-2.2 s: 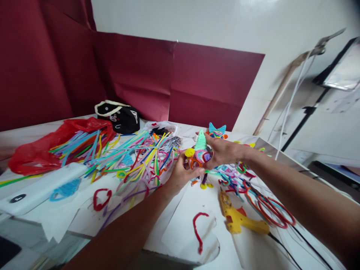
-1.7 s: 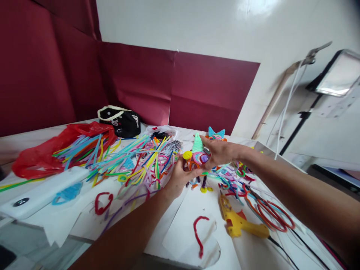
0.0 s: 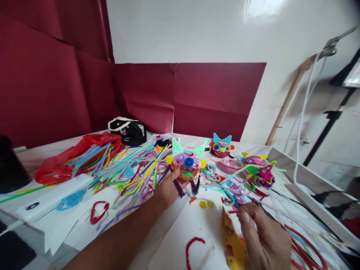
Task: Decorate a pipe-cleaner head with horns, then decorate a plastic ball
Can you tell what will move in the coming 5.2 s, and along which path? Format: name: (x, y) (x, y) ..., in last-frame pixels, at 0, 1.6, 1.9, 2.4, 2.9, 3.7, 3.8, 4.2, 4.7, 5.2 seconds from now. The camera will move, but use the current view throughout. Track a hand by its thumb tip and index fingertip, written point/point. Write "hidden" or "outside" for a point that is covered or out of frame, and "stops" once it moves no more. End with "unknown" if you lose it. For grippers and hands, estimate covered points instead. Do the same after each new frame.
pipe-cleaner head with mint green horns: (187, 164) (186, 166) (186, 167) (187, 165) (181, 159) (187, 140) (187, 140) (188, 142) (190, 144) (190, 145)
left hand: (179, 169)/(180, 159) (175, 169)/(181, 164) (175, 170)/(180, 163) (177, 169)/(184, 164) (174, 164)/(177, 156) (182, 144)/(184, 140) (183, 144)/(185, 140) (184, 145)/(187, 142) (186, 148)/(188, 145) (186, 148)/(189, 144)

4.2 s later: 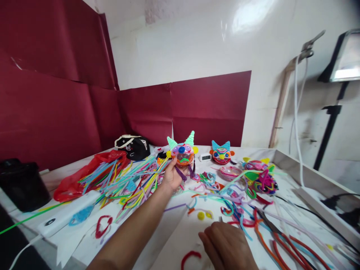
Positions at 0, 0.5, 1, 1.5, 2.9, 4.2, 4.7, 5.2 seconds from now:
pipe-cleaner head with mint green horns: (182, 153) (185, 155) (185, 155) (186, 156) (188, 158) (185, 158) (183, 154) (187, 148)
left hand: (177, 156)/(182, 153) (181, 159)/(184, 155) (180, 159)/(184, 155) (181, 160)/(185, 156) (185, 163)/(186, 157) (183, 159)/(183, 155) (183, 156)/(182, 151) (188, 150)/(186, 146)
right hand: (203, 233)/(209, 250) (201, 236)/(207, 252) (203, 231)/(204, 239) (204, 230)/(203, 235) (207, 232)/(198, 226) (209, 227)/(199, 223) (209, 222)/(201, 225) (209, 222)/(203, 230)

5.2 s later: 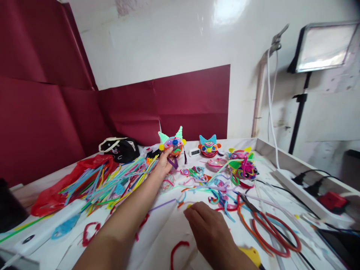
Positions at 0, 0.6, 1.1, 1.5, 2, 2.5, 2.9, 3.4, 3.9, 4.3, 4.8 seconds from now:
pipe-cleaner head with mint green horns: (173, 146) (178, 144) (183, 144) (184, 141) (186, 145) (190, 148) (182, 160) (183, 181) (182, 184) stops
left hand: (174, 147)/(172, 144) (179, 146)/(177, 144) (184, 146)/(182, 143) (186, 143)/(183, 140) (188, 146)/(186, 144) (191, 151)/(190, 148) (181, 164)/(182, 161) (184, 189)/(185, 178) (184, 195)/(186, 180) stops
right hand: (192, 214)/(187, 222) (194, 214)/(187, 223) (194, 215)/(187, 224) (195, 217)/(186, 221) (192, 219)/(186, 223) (187, 212)/(190, 223) (200, 193)/(188, 184) (196, 197)/(179, 163) (190, 193)/(179, 163) (192, 199)/(180, 162) (190, 199)/(180, 162)

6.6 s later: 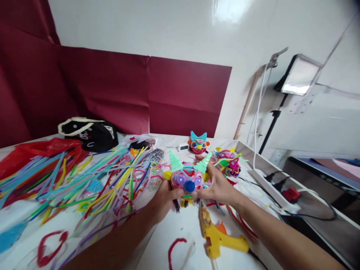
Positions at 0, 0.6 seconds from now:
pipe-cleaner head with mint green horns: (187, 181) (207, 161)
left hand: (185, 190)/(189, 180) (180, 182)/(181, 168)
right hand: (192, 198)/(197, 154) (215, 173)/(216, 138)

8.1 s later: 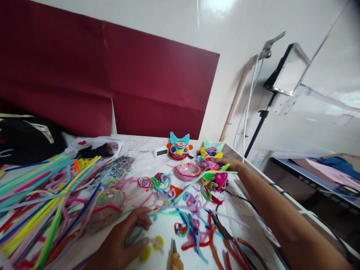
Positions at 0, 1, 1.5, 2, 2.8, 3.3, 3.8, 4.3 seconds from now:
clear plastic ball: (107, 206) (107, 206) (107, 206) (107, 206) (111, 197) (117, 185) (142, 230) (157, 236)
left hand: (147, 234)/(149, 214) (146, 237)/(152, 214) (143, 225)/(144, 213) (148, 260)/(155, 253) (115, 216)/(111, 191) (118, 207)/(112, 173) outside/(126, 243) outside

